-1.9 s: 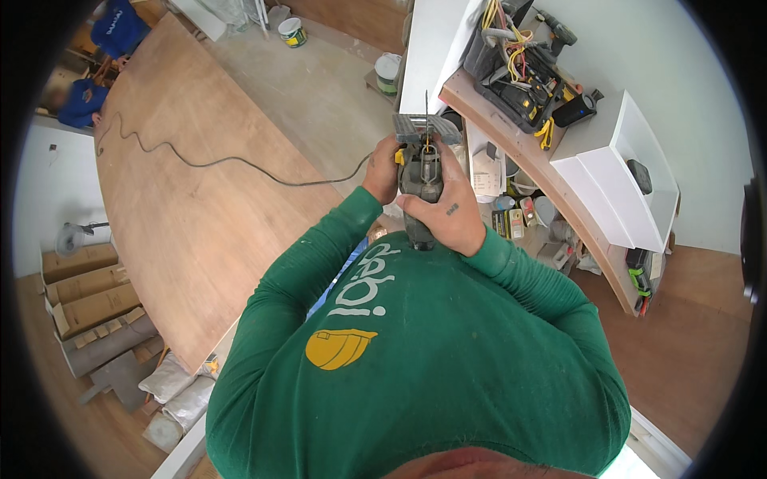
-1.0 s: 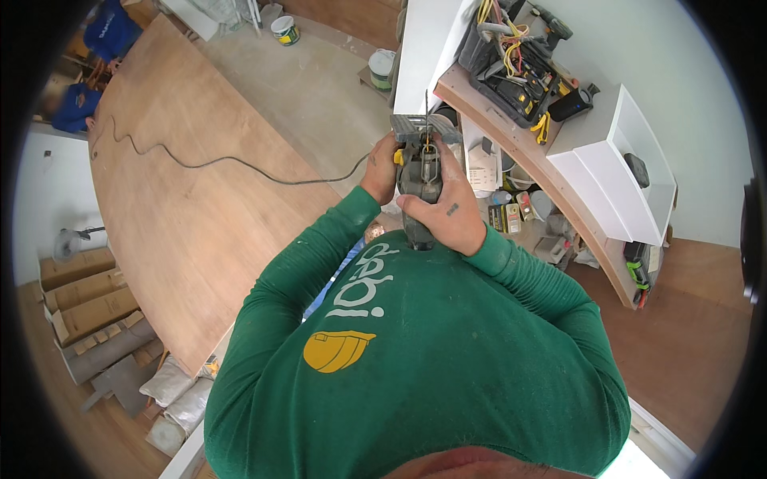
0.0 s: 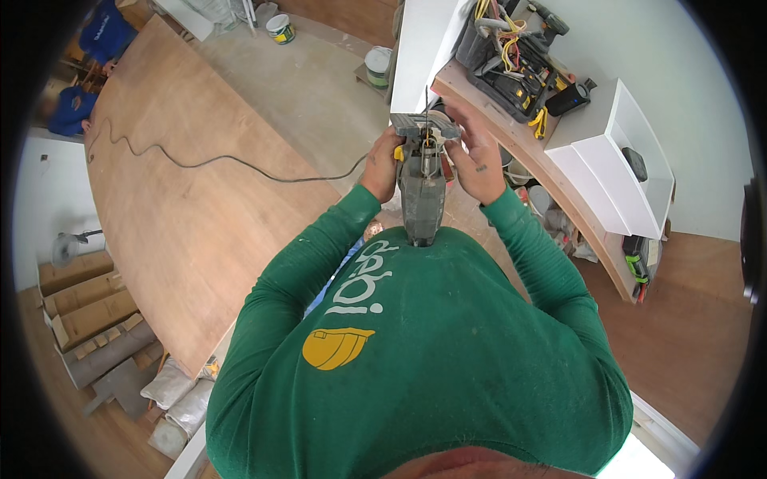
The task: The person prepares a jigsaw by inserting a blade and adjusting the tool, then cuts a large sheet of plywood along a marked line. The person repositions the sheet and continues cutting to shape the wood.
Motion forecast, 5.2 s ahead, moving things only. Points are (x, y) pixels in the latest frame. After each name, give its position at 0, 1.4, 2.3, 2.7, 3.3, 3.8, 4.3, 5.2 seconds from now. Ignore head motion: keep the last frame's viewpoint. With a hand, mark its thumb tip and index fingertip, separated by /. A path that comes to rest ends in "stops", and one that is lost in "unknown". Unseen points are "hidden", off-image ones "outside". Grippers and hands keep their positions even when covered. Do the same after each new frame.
right hand: (449, 142)/(448, 103) (450, 132)/(423, 112) (446, 132)/(418, 111) (441, 132)/(420, 97) (445, 132)/(417, 112) stops

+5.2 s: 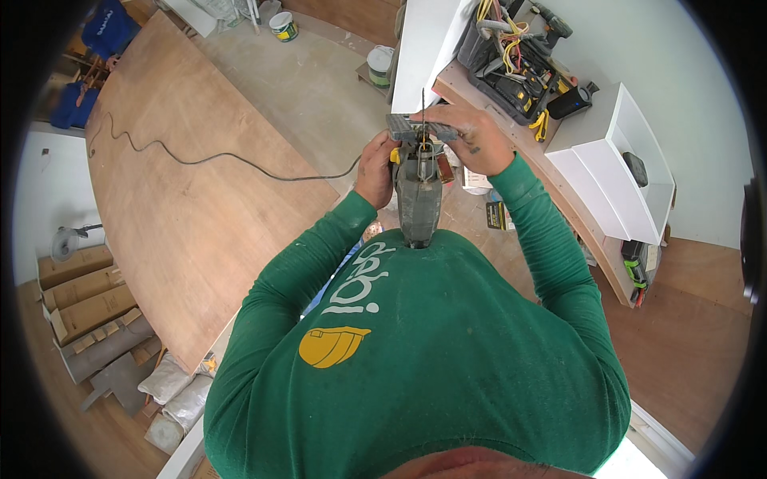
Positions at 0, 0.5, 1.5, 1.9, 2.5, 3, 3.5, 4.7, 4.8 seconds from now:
left hand: (393, 140)/(411, 135) (393, 137)/(411, 131) (395, 146)/(407, 134) (391, 143)/(406, 135) (391, 142)/(407, 132) (391, 143)/(410, 133) (392, 146)/(411, 135) (405, 150)/(422, 145) (405, 150)/(422, 145)
right hand: (450, 137)/(418, 118) (451, 136)/(418, 118) (453, 141)/(419, 124) (452, 138)/(421, 122) (456, 137)/(422, 124) (455, 139)/(422, 125) (458, 138)/(422, 125) (455, 145)/(420, 134) (454, 145)/(419, 133)

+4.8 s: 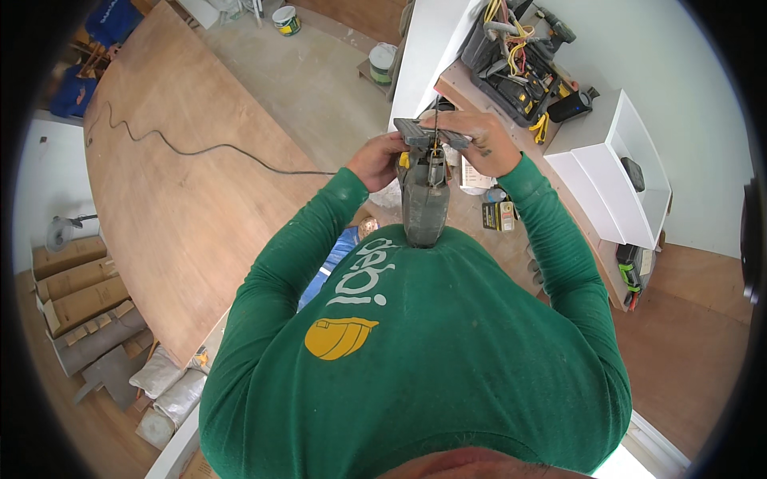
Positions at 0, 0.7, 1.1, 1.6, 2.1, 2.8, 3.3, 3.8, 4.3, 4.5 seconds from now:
gray and yellow jigsaw: (424, 182) (416, 162) (414, 163) (377, 167) (352, 156) (274, 214) (239, 220) (256, 219) (277, 243) (276, 242)
black plastic toolbox: (514, 74) (514, 74) (514, 74) (514, 74) (514, 74) (514, 74) (514, 74) (514, 74) (512, 55) (524, 42)
small thin metal tool: hidden hidden hidden hidden hidden (476, 120) (493, 116) hidden hidden hidden
left hand: (409, 141)/(425, 137) (389, 115)/(407, 116) (384, 117)/(403, 117) (369, 131)/(390, 138) (340, 154)/(356, 151) (271, 224)/(272, 229) (231, 223)/(239, 227) (247, 226)/(256, 227) (271, 250)/(277, 250) (273, 250)/(275, 250)
right hand: (459, 137)/(425, 123) (441, 182)/(440, 155) (438, 184)/(436, 155) (420, 191)/(415, 161) (401, 167)/(394, 138) (475, 114)/(475, 106) (504, 120)/(503, 115) (511, 83)/(506, 75) (507, 30)/(506, 24) outside

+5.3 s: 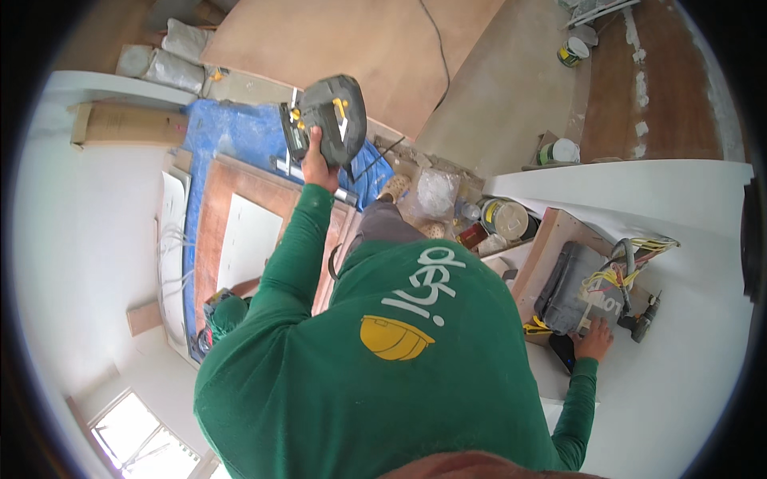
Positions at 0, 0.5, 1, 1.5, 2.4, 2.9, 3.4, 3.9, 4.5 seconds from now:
gray and yellow jigsaw: (327, 121) (422, 120) (252, 46) (184, 135) (187, 49) (215, 34) (234, 29) (254, 32) (250, 35)
left hand: (315, 130)/(325, 130) (427, 132)/(439, 138) (286, 61)/(321, 54) (179, 147)/(186, 148) (178, 70)/(189, 67) (182, 146)/(185, 149) (152, 207)/(152, 214) (144, 109)/(145, 109) (175, 29)/(174, 31)
right hand: (573, 340)/(594, 324) (466, 213)/(476, 174) (468, 144)/(472, 135) (285, 94)/(288, 81) (220, 25)/(215, 38) (247, 17)/(249, 22) (276, 22)/(280, 25) (294, 43)/(294, 49) (281, 62)/(290, 76)

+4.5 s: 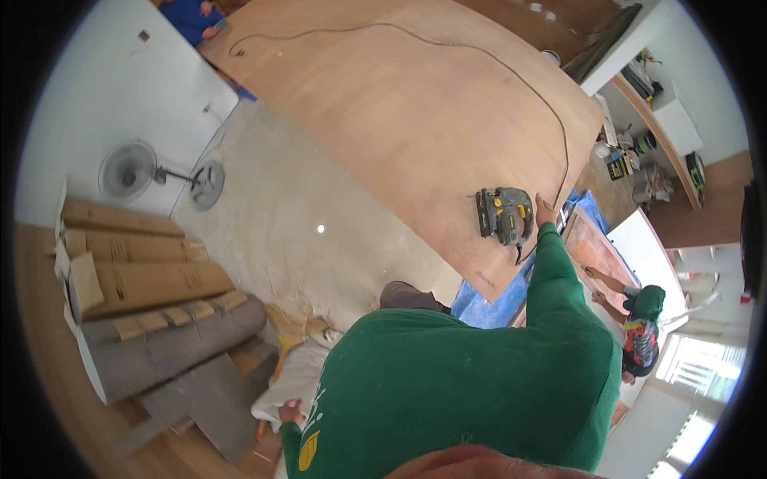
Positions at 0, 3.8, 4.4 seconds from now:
black power cord with plug: (238, 53) (165, 204) (383, 331)
left hand: (302, 397)/(299, 399) (80, 196)/(102, 175) (379, 351)/(363, 332)
right hand: (537, 195)/(541, 198) (481, 369)/(485, 364) (374, 357)/(368, 347)

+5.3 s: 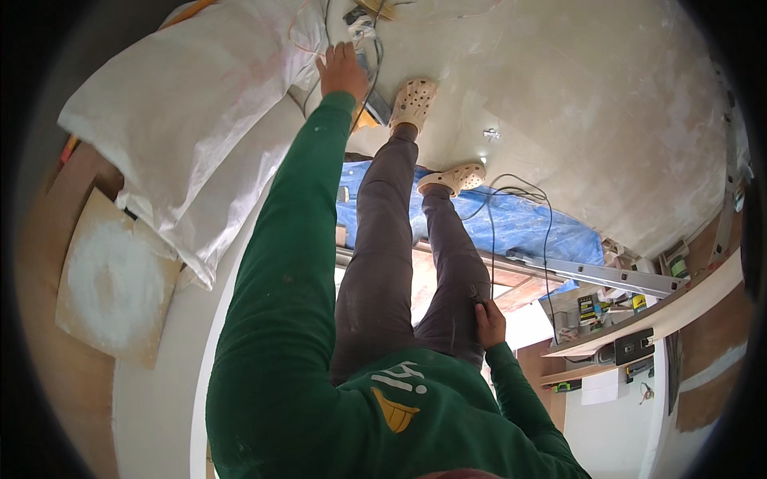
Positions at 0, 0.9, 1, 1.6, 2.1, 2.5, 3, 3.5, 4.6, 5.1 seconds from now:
gray and yellow jigsaw: (630, 348) (630, 348) (630, 348) (630, 348) (630, 348) (630, 348) (630, 348) (630, 348) (617, 311) (627, 319)
black power cord with plug: (477, 297) (416, 91) (427, 92) (419, 161) (416, 132) (421, 129) (436, 161) (462, 83) (481, 43) (481, 43)
taped extension socket with wires: (358, 24) (391, 68) (393, 92) (384, 129) (388, 124) (391, 128) (421, 171) (482, 82) (470, 45) (470, 45)
left hand: (360, 61)/(349, 43) (286, 150)/(297, 142) (291, 171)/(301, 161) (356, 131)/(403, 115) (397, 147)/(411, 124) (419, 176)/(421, 132) (458, 234)/(442, 194) (451, 227)/(450, 186) (439, 4)/(437, 4) (539, 216)/(550, 193)
right hand: (479, 305)/(481, 302) (421, 105)/(406, 118) (428, 118)/(422, 124) (437, 233)/(449, 220) (465, 230)/(472, 203) (472, 227)/(470, 211) (486, 258)/(490, 251) (480, 127)/(457, 132) (601, 321)/(595, 317) (612, 320)/(609, 321)

